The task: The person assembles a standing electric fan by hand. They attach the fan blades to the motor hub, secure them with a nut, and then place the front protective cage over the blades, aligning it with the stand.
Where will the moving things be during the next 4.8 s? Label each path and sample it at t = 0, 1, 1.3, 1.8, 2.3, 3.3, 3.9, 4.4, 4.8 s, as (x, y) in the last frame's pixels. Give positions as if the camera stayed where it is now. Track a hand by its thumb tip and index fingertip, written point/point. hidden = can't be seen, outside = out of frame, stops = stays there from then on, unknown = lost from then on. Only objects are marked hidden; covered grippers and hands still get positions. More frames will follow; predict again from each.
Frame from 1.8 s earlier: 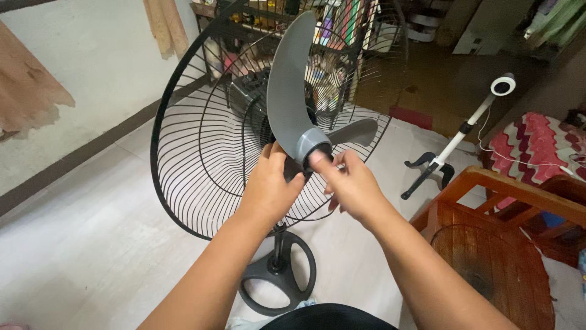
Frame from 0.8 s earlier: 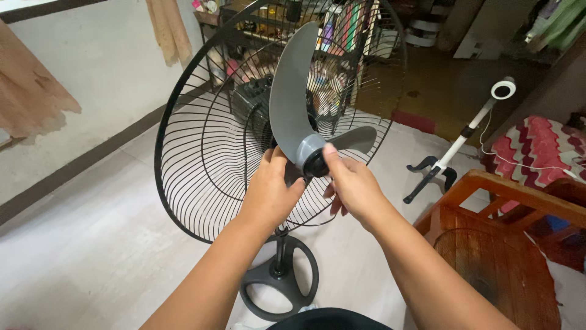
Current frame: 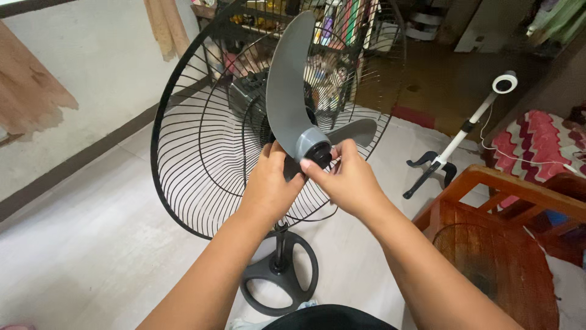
left hand: (303, 174)/(289, 142) (304, 177)/(289, 141) (304, 175)/(290, 143) (303, 177)/(289, 144) (308, 178)/(295, 152) (305, 154)/(295, 149) (305, 156)/(297, 144) (306, 154)/(298, 151) (306, 153)/(297, 145)
right hand: (305, 160)/(330, 161) (328, 138)/(329, 170) (303, 163)/(333, 163) (311, 156)/(334, 170) (323, 146)/(324, 173) (317, 152)/(321, 175) (338, 141)/(317, 174) (329, 144)/(317, 179) (330, 144)/(320, 175)

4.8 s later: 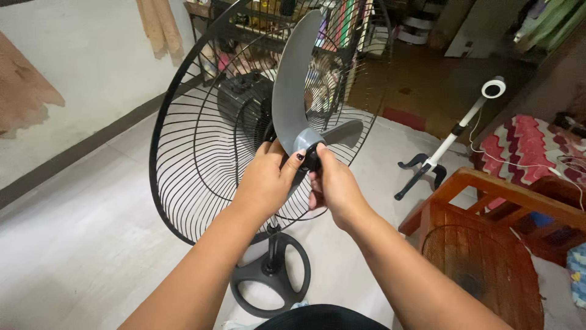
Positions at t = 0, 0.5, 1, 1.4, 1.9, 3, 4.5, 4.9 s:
black round blade nut: (313, 158) (306, 160) (300, 164) (290, 164) (318, 165) hidden hidden hidden
grey three-blade fan propeller: (307, 141) (302, 142) (299, 144) (290, 148) (314, 151) hidden hidden hidden
black wire front cage with centre disc: (466, 283) (466, 283) (466, 283) (466, 283) (466, 283) (466, 283) (463, 290) (479, 279)
black standing fan with rear cage: (266, 124) (272, 116) (274, 114) (284, 115) (296, 117) (287, 96) stops
left hand: (300, 154)/(292, 145) (293, 151)/(289, 142) (287, 154)/(283, 149) (263, 151)/(255, 137) (269, 169)/(244, 146) (432, 273)/(422, 268) (426, 264)/(414, 267) (431, 256)/(416, 258)
right hand: (325, 145)/(314, 176) (308, 148)/(313, 171) (295, 155)/(305, 183) (313, 195)/(309, 217) (350, 212)/(345, 227) (467, 307)/(460, 308) outside (479, 323)/(466, 320)

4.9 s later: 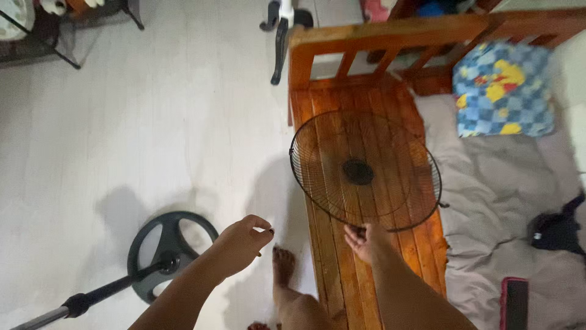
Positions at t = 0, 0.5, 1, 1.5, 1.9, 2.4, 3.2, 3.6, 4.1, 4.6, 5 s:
black wire front cage with centre disc: (361, 171) (331, 201) outside outside outside hidden outside hidden outside outside outside
left hand: (271, 235)/(265, 233) (229, 315)/(226, 292) outside outside unknown
right hand: (366, 227)/(355, 228) (369, 238)/(365, 241) (324, 320)/(314, 329) outside outside unknown

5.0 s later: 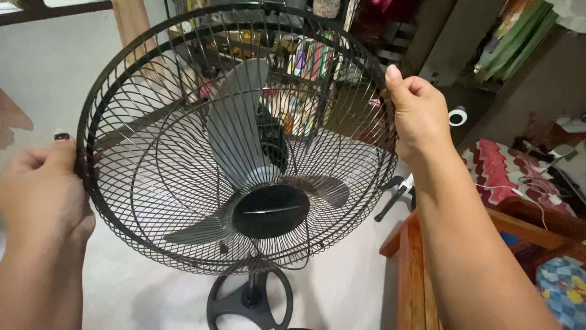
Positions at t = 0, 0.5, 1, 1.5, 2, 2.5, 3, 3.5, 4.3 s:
black wire front cage with centre disc: (253, 168) (254, 169) (259, 167) (266, 169) (279, 171) (267, 174) (258, 167) (254, 168) (255, 176)
left hand: (62, 137)/(64, 146) (48, 130)/(54, 147) (7, 113)/(57, 145) (29, 137)/(53, 158) (25, 165)/(51, 180) (12, 178)/(42, 167) (34, 146)/(66, 149) (56, 157)/(83, 158) (73, 172)/(90, 170)
right hand: (392, 69)/(393, 95) (391, 77)/(394, 99) (409, 74)/(399, 96) (411, 100)/(386, 119) (409, 114)/(402, 119) (415, 118)/(404, 124) (400, 122)/(389, 127) (396, 127)/(384, 131) (393, 133)/(383, 138)

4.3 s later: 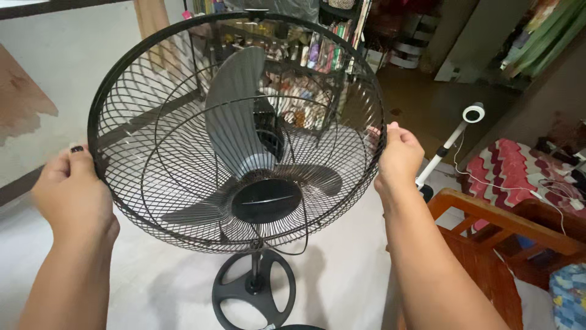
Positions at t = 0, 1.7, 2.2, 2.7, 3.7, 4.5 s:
left hand: (77, 148)/(94, 148) (240, 18)/(246, 12) unknown
right hand: (393, 123)/(383, 129) (401, 127)/(390, 134) (398, 126)/(385, 135) (395, 136)/(386, 140) (388, 134)/(376, 137) (392, 116)/(367, 126)

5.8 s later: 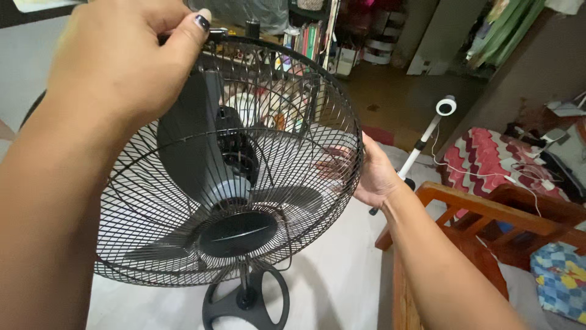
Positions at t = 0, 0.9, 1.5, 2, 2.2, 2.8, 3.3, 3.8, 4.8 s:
grey three-blade fan propeller: (227, 196) (200, 212) (188, 219) (188, 219) (188, 219) (188, 219) (188, 219) (188, 219) (187, 211)
black wire front cage with centre disc: (222, 190) (202, 195) (202, 192) (198, 192) (200, 192) (199, 192) (202, 191) (223, 183) (235, 177)
black standing fan with rear cage: (229, 163) (197, 173) (190, 174) (188, 176) (190, 175) (188, 177) (187, 176) (204, 165) (218, 161)
left hand: (200, 24)/(187, 40) (43, 208)/(70, 197) (41, 186)/(60, 184) (31, 177)/(47, 177) (30, 172)/(45, 178) (30, 170)/(44, 179) (22, 176)/(58, 186) (21, 167)/(46, 175) (25, 170)/(47, 181)
right hand: (359, 129)/(324, 148) (167, 43)/(207, 37) (170, 31)/(205, 39) (180, 29)/(212, 36) (188, 26)/(220, 37) (190, 24)/(220, 32) (184, 19)/(221, 37) (333, 9)/(352, 31) (333, 204)/(306, 195)

